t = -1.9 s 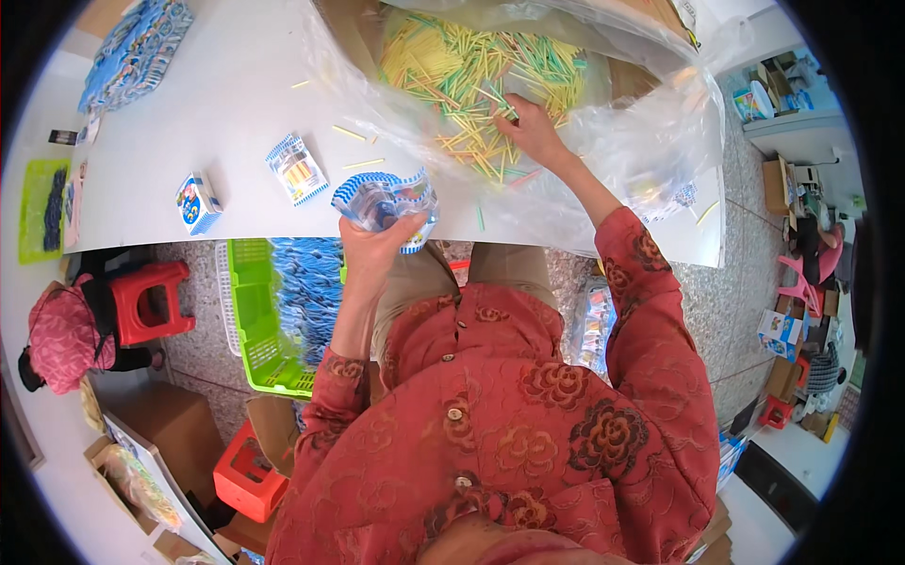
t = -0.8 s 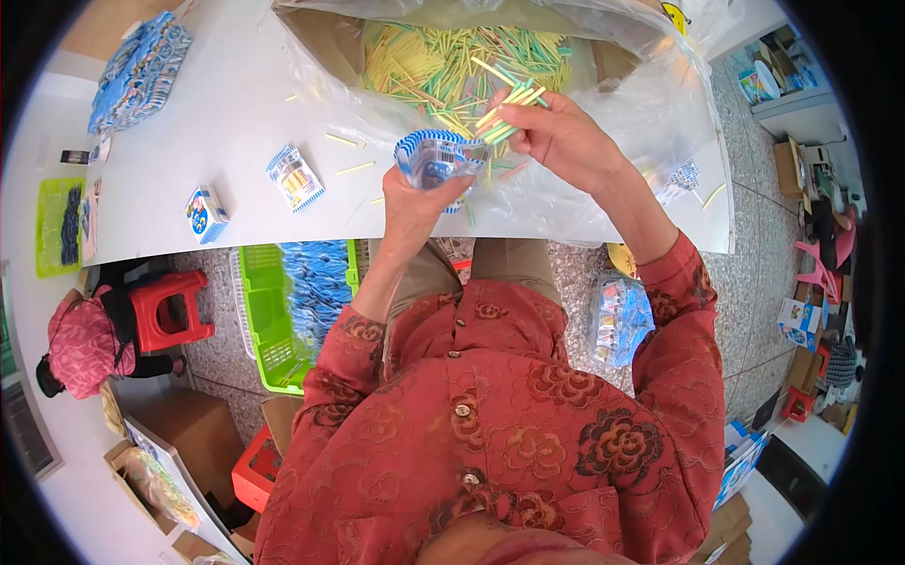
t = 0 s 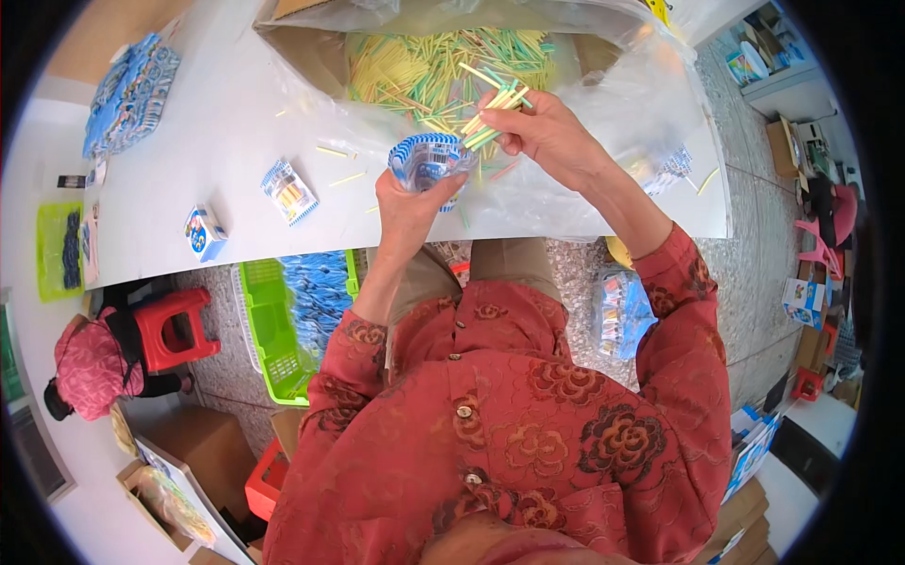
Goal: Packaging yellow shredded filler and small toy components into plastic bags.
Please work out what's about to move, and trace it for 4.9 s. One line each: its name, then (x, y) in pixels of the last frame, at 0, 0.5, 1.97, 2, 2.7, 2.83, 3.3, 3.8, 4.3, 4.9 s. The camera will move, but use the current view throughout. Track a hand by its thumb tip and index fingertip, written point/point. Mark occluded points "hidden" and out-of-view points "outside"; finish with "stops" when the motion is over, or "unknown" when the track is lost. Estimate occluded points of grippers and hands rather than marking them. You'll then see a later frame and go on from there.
stack of blue-striped plastic bags: (419, 158) (430, 162) (446, 163) (444, 161) (431, 152) (428, 150) (428, 147) (429, 149) (441, 157) (439, 157)
clear bag with blue-striped edges: (451, 167) (453, 170) (468, 173) (467, 171) (468, 166) (465, 165) (467, 163) (466, 162) (478, 163) (468, 167)
bunch of yellow and green sticks: (493, 116) (502, 114) (513, 120) (514, 119) (520, 146) (518, 151) (523, 147) (522, 141) (519, 119) (513, 135)
right hand: (483, 112)/(482, 119) (495, 110)/(487, 109) (507, 118)/(506, 116) (507, 119)/(506, 117) (507, 147)/(514, 133) (503, 158)/(510, 143) (509, 151)/(515, 134) (512, 151)/(515, 134) (517, 111)/(509, 108) (506, 132)/(501, 131)

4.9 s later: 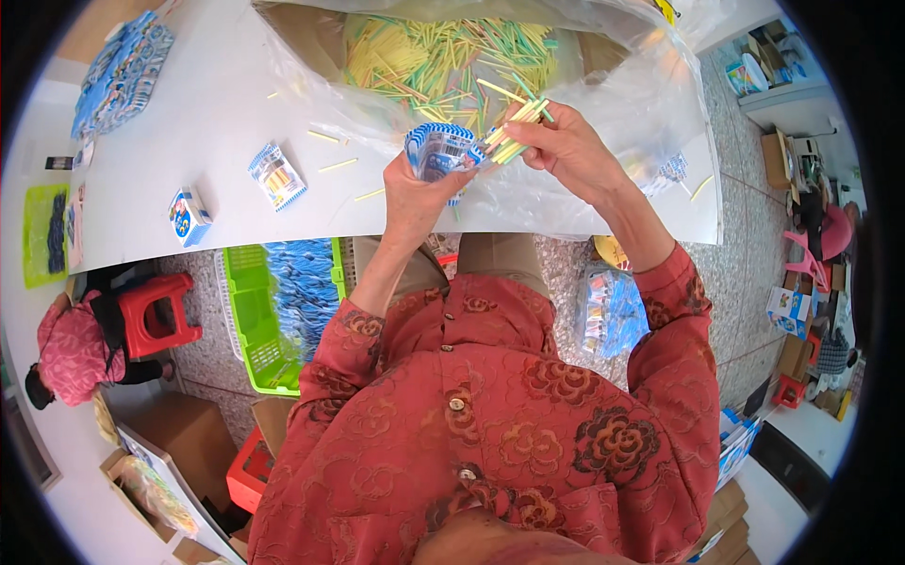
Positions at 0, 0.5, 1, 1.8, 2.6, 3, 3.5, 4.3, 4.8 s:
stack of blue-striped plastic bags: (436, 147) (448, 129) (447, 92) (447, 90) (445, 93) (445, 94) (431, 93) (355, 134) (302, 252)
clear bag with blue-striped edges: (465, 158) (474, 135) (476, 94) (482, 89) (480, 94) (481, 93) (477, 97) (488, 81) (323, 173)
bunch of yellow and green sticks: (515, 129) (513, 105) (502, 78) (507, 78) (509, 64) (499, 78) (489, 82) (490, 90) (321, 187)
left hand: (470, 169)/(458, 153) (465, 145)/(453, 130) (471, 114)/(462, 99) (483, 112)/(475, 93) (481, 115)/(475, 95) (481, 117)/(474, 97) (477, 117)/(465, 94) (382, 132)/(380, 120) (324, 250)/(322, 239)
right hand: (508, 125)/(503, 124) (501, 102)/(505, 106) (484, 79)/(491, 87) (501, 64)/(488, 46) (516, 42)/(508, 31) (499, 63)/(492, 39) (509, 86)/(495, 66) (508, 73)/(508, 71) (332, 145)/(329, 140)

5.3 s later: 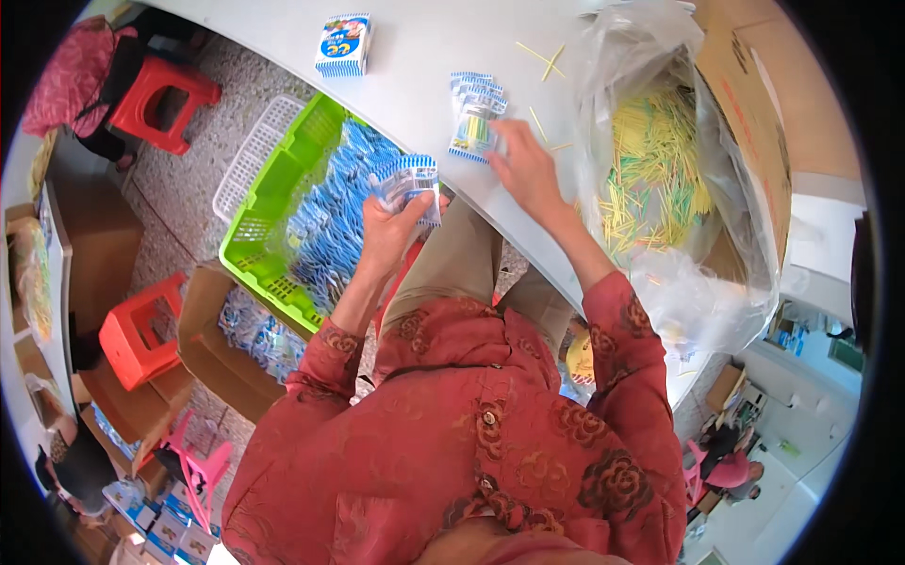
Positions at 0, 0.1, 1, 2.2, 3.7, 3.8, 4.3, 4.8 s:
stack of blue-striped plastic bags: (407, 184) (410, 172) (477, 166) (540, 204) (548, 195) (548, 196) (523, 184) (515, 180)
clear bag with blue-striped edges: (477, 129) (477, 127) (468, 91) stops
clear bag with blue-striped edges: hidden hidden (512, 201) (573, 247) (575, 232) (575, 232) (553, 209) (547, 203)
bunch of yellow and green sticks: (477, 130) (475, 128) (466, 95) stops
left hand: (429, 195)/(432, 189) (433, 185)/(435, 178) (507, 202)/(508, 173) (564, 251)/(566, 220) (572, 238)/(567, 217) (576, 240)/(570, 213) (559, 226)/(553, 192) (551, 220)/(545, 187)
right hand: (491, 154)/(492, 129) (478, 165)/(471, 139) (528, 178)/(536, 171) (587, 249)/(589, 230) (592, 253)/(605, 249) (595, 245)/(604, 237) (631, 149)/(629, 134) (615, 142)/(615, 128)

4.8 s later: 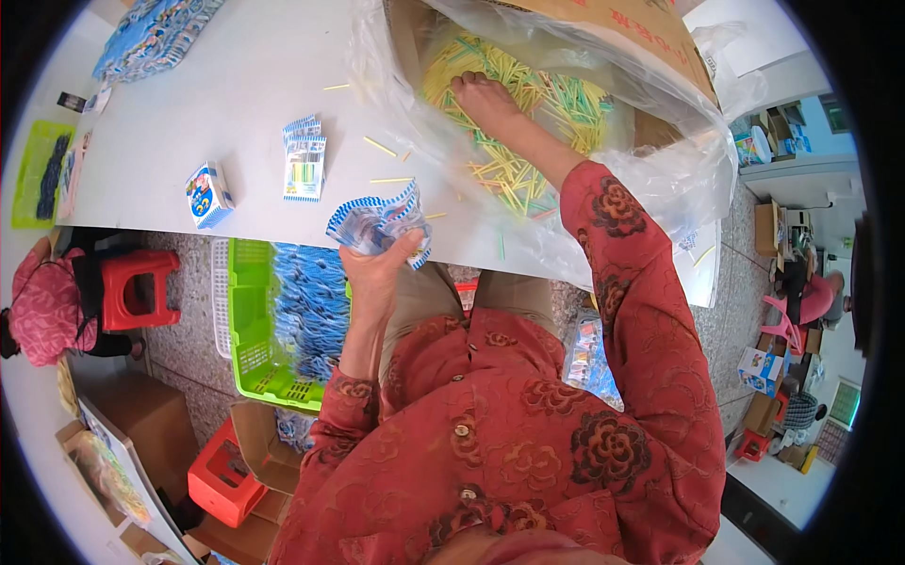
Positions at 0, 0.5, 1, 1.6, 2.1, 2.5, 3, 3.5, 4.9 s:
stack of blue-striped plastic bags: (362, 223) (363, 223) (383, 221) (425, 212) (428, 210) (448, 218) (454, 195) (469, 176) (440, 173)
clear bag with blue-striped edges: (404, 220) (404, 222) (428, 226) (464, 219) (465, 224) (474, 225) (483, 206) (517, 197) (509, 192)
bunch of yellow sticks: hidden hidden (534, 126) (560, 165) (531, 220) (522, 197) (537, 171) (540, 190) (509, 203)
left hand: (417, 232)/(394, 207) (419, 233)/(396, 208) (440, 234)/(419, 208) (473, 231)/(461, 209) (480, 238)/(466, 217) (478, 241)/(467, 223) (486, 220)/(476, 200) (513, 209)/(504, 187) (487, 201)/(476, 168)
right hand: (471, 98)/(463, 86) (469, 92)/(464, 83) (521, 138)/(523, 130) (546, 173)/(545, 158) (509, 232)/(511, 221) (509, 225)/(507, 212) (516, 200)/(515, 186) (539, 178)/(533, 168) (542, 180)/(541, 177)

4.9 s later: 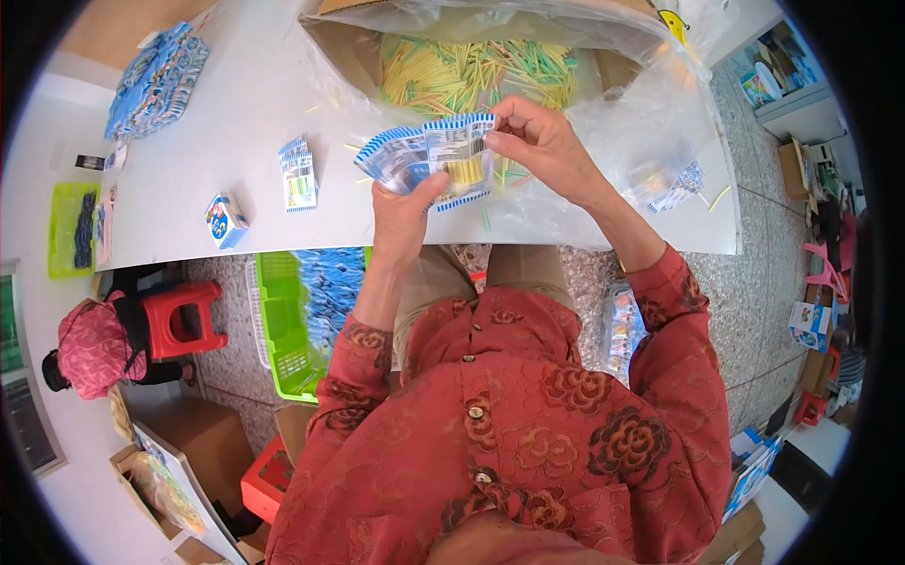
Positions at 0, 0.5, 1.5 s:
stack of blue-striped plastic bags: (394, 158) (392, 164) (284, 267)
clear bag with blue-striped edges: (461, 161) (466, 160) (328, 181)
bunch of yellow sticks: (464, 171) (471, 171) (331, 186)
left hand: (443, 173)/(429, 147) (442, 178)/(424, 156) (297, 261)/(302, 250)
right hand: (488, 142)/(487, 139) (490, 137)/(488, 133) (327, 187)/(328, 176)

